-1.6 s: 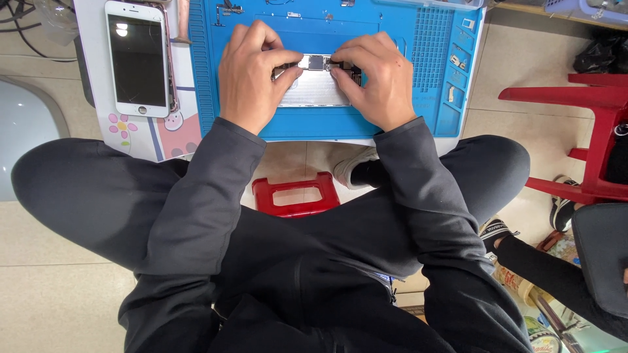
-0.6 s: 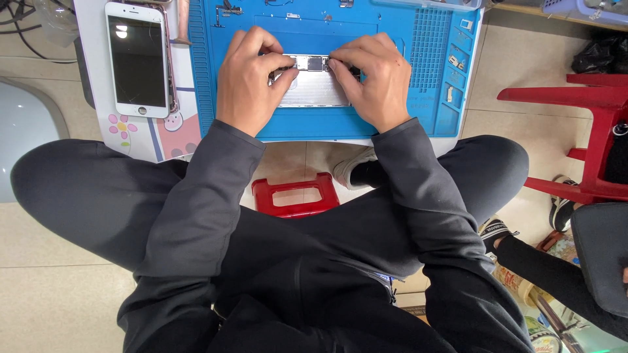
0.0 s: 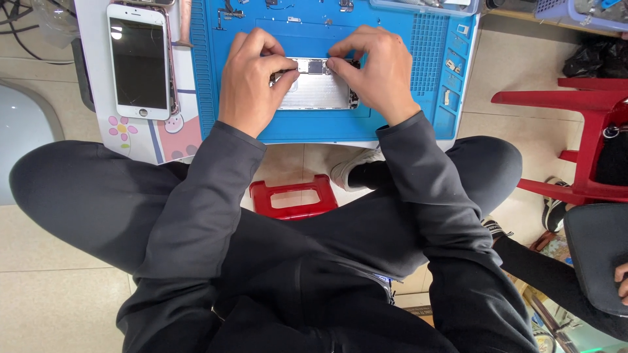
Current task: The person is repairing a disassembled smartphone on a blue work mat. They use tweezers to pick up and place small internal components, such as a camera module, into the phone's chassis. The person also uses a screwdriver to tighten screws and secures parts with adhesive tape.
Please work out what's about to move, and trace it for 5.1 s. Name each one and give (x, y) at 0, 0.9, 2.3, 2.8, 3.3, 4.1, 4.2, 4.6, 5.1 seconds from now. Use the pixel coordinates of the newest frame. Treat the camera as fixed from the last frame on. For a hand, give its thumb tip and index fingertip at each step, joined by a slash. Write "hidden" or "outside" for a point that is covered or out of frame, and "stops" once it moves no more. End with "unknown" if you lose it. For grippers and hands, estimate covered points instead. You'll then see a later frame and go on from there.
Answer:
phone logic board: (312, 67) (310, 66) (323, 74) stops
left hand: (300, 71)/(294, 67) (296, 68)/(290, 62) (310, 90)/(303, 47) (328, 117)/(322, 63) (329, 116)/(320, 68) (336, 131)/(335, 79) (335, 133)/(339, 81) (329, 128)/(334, 78) (319, 116)/(320, 79)
right hand: (332, 58)/(331, 59) (338, 50)/(330, 56) (412, 99)/(408, 94) (372, 126)/(373, 121) (371, 125)/(370, 121) (358, 106)/(366, 75) (364, 103)/(368, 73) (363, 92)/(367, 66) (403, 74)/(413, 70)

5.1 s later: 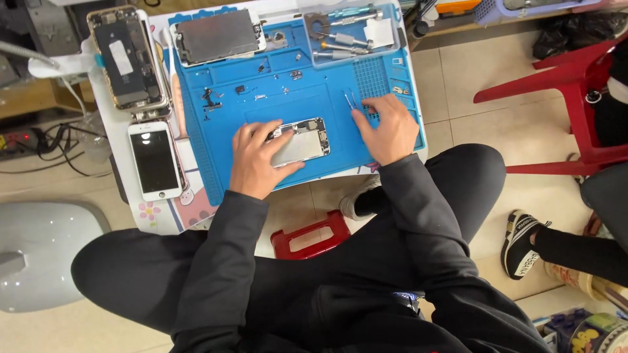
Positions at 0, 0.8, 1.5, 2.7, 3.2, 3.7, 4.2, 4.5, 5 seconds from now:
curved metal tweezers: (352, 103) (320, 135) (315, 134) (321, 136) (320, 135) (320, 136) (320, 135) (320, 135) (312, 134)
right hand: (356, 110)/(363, 105) (322, 135)/(320, 133) (318, 133)/(317, 133) stops

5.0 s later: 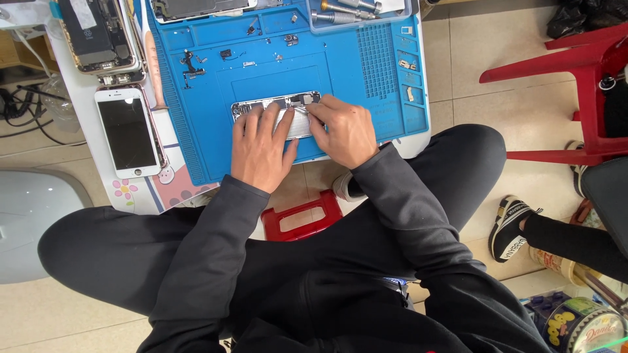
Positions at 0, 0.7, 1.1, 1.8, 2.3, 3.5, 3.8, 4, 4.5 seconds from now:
curved metal tweezers: (306, 111) (314, 110) (333, 107) (306, 109) (305, 108) (462, 237) (534, 290) (583, 271) (312, 110)
right hand: (311, 112)/(307, 111) (317, 115)/(315, 115) (336, 110)/(330, 100) (303, 109)/(301, 98) (305, 110)/(303, 87) (460, 218)/(430, 157) (537, 292)/(511, 194) (557, 221)/(507, 154) (314, 118)/(312, 117)

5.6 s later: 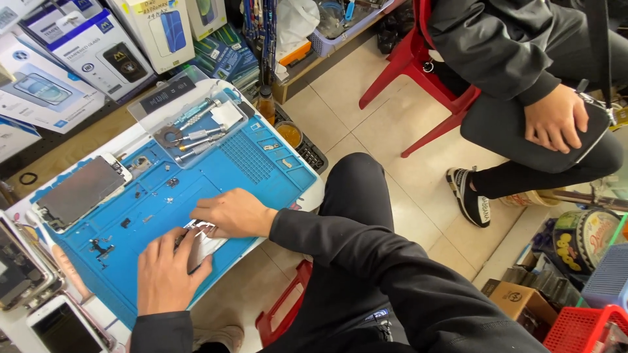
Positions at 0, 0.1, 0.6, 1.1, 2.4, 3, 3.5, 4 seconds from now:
phone logic board: (188, 231) (188, 230) (189, 231) (184, 231) (168, 241) stops
left hand: (207, 256)/(194, 232) (205, 258)/(196, 233) (196, 238)/(185, 222) (194, 231)/(187, 226) (182, 231)/(182, 225) stops
right hand: (201, 221)/(194, 216) (198, 229)/(184, 216) (200, 225)/(180, 210) (200, 228)/(188, 213) (194, 233)/(198, 235) (190, 236)/(190, 240) stops

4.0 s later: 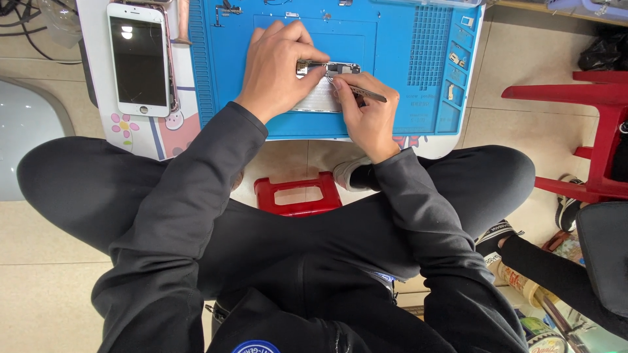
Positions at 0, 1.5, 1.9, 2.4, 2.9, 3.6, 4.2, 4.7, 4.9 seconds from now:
curved metal tweezers: (360, 91) (358, 92) (359, 89) (357, 82) (357, 80) (464, 76) (419, 81) (456, 75) (463, 72)
left hand: (326, 67)/(328, 60) (328, 65)/(327, 61) (328, 65)/(327, 62) (325, 61)/(326, 62) (326, 64)/(326, 61) (322, 77)/(323, 58) (312, 69)/(314, 78) (306, 71)/(314, 79) (316, 75)/(318, 76)
right hand: (340, 80)/(334, 81) (340, 81)/(334, 80) (339, 78)/(335, 80) (335, 74)/(332, 85) (336, 73)/(332, 85) (444, 58)/(444, 55) (407, 69)/(405, 52) (452, 60)/(446, 42) (462, 60)/(453, 41)

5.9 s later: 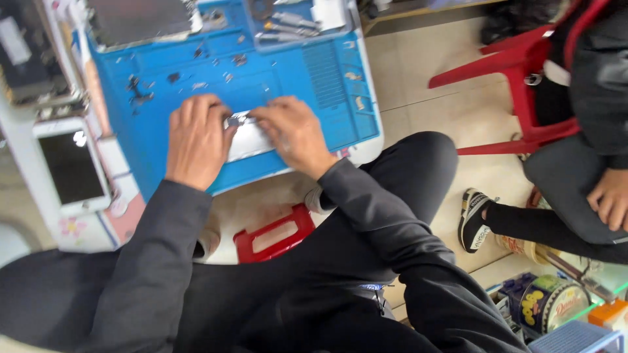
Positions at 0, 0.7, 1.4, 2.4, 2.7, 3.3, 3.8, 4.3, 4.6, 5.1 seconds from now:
curved metal tweezers: (305, 94) (250, 94) (256, 96) (248, 111) (243, 113) (247, 114) (261, 121) (336, 83) (338, 80) (362, 92)
phone logic board: (238, 120) (226, 118) (224, 120) (237, 120) stops
left hand: (234, 130)/(225, 117) (235, 129)/(226, 115) (236, 128)/(238, 120) (246, 175)/(229, 149) (256, 178)/(226, 145) (265, 179)/(239, 143) (262, 178)/(237, 140) (272, 177)/(236, 130) (271, 177)/(232, 129) (257, 153)/(230, 125)
right hand: (262, 121)/(253, 114) (256, 120)/(244, 112) (257, 116)/(251, 117) (243, 127)/(237, 127) (237, 125)/(234, 129) (240, 128)/(233, 128) (250, 127)/(235, 101) (320, 73)/(319, 65) (321, 74)/(315, 72) (345, 83)/(334, 79)

